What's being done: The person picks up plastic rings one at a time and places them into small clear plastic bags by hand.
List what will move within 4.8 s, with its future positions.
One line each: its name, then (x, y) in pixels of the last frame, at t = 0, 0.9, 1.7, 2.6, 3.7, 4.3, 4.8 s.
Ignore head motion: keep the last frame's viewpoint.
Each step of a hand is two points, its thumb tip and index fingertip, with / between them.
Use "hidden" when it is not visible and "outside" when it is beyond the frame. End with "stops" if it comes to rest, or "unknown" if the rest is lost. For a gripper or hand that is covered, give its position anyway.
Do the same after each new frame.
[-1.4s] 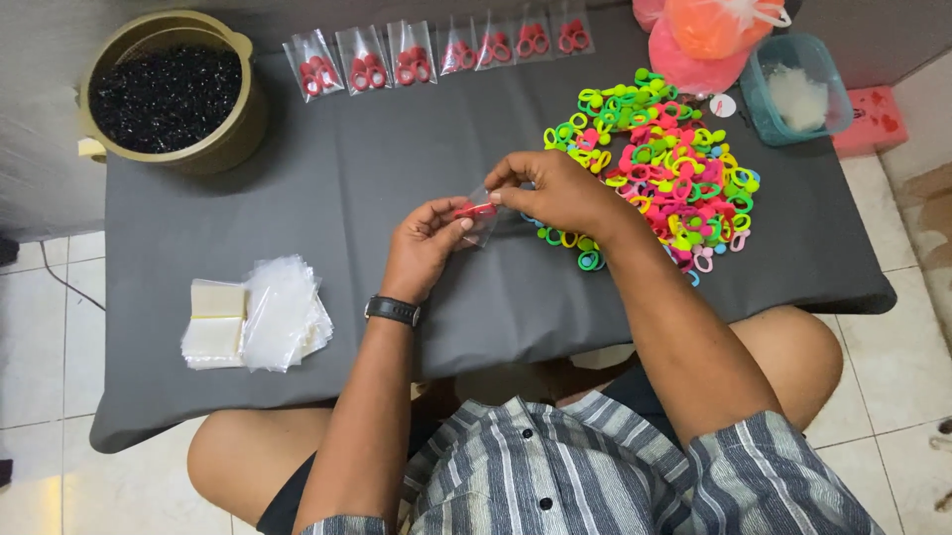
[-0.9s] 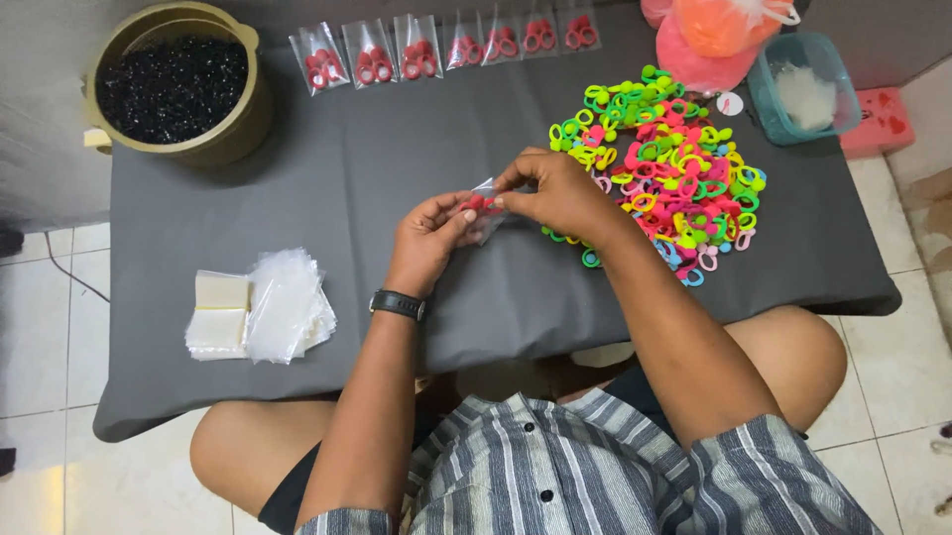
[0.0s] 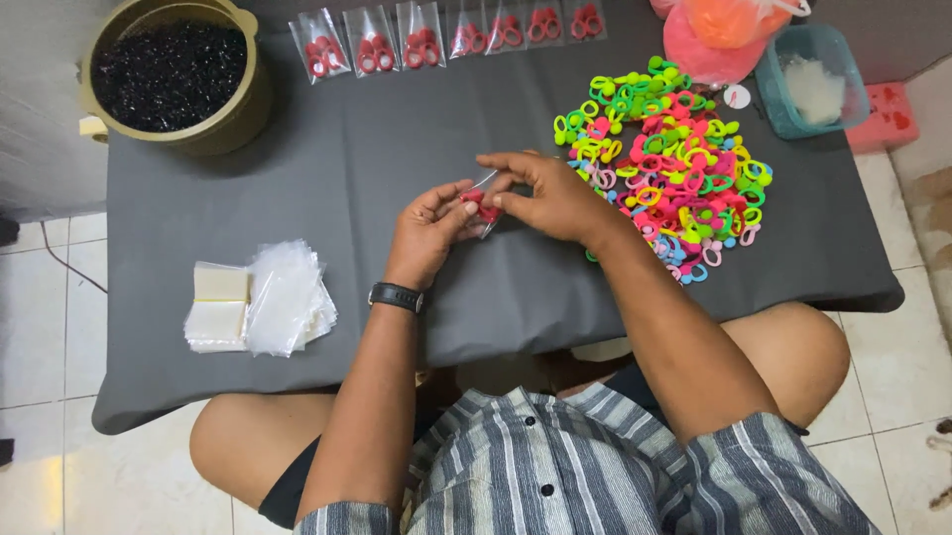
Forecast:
small clear plastic bag with red rings: (482, 204) (479, 199) (489, 201) (472, 88) (451, 33) (456, 27) (456, 27)
left hand: (476, 204)/(471, 181) (469, 203)/(464, 179) (492, 223)/(482, 196) (465, 209)/(444, 175) (465, 212)/(466, 186) (468, 208)/(470, 188) (470, 206)/(468, 184)
right hand: (497, 203)/(475, 165) (500, 205)/(485, 157) (497, 195)/(473, 155) (496, 102)/(493, 97) (449, 103)/(453, 72) (490, 174)/(501, 144) (606, 181)/(601, 166)

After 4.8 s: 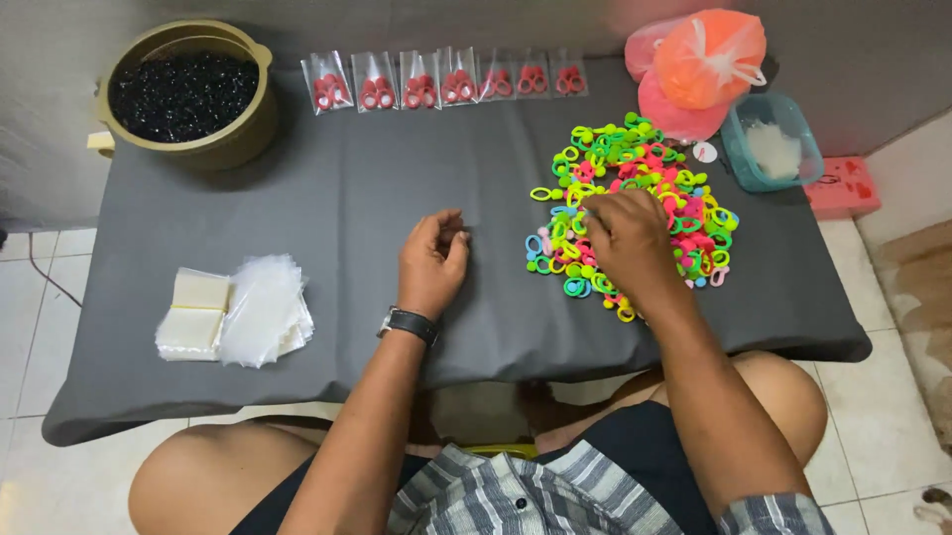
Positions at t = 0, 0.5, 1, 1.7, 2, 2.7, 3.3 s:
left hand: (459, 237)/(458, 216) (461, 238)/(461, 217) (462, 238)/(464, 218) (463, 235)/(463, 217) (461, 241)/(461, 223) (412, 279)/(411, 244) (278, 311)/(282, 304)
right hand: (587, 221)/(582, 207) (592, 170)/(600, 142) (624, 205)/(605, 174) (606, 165)/(608, 146) (575, 152)/(569, 145) (588, 163)/(590, 151) (634, 186)/(620, 176)

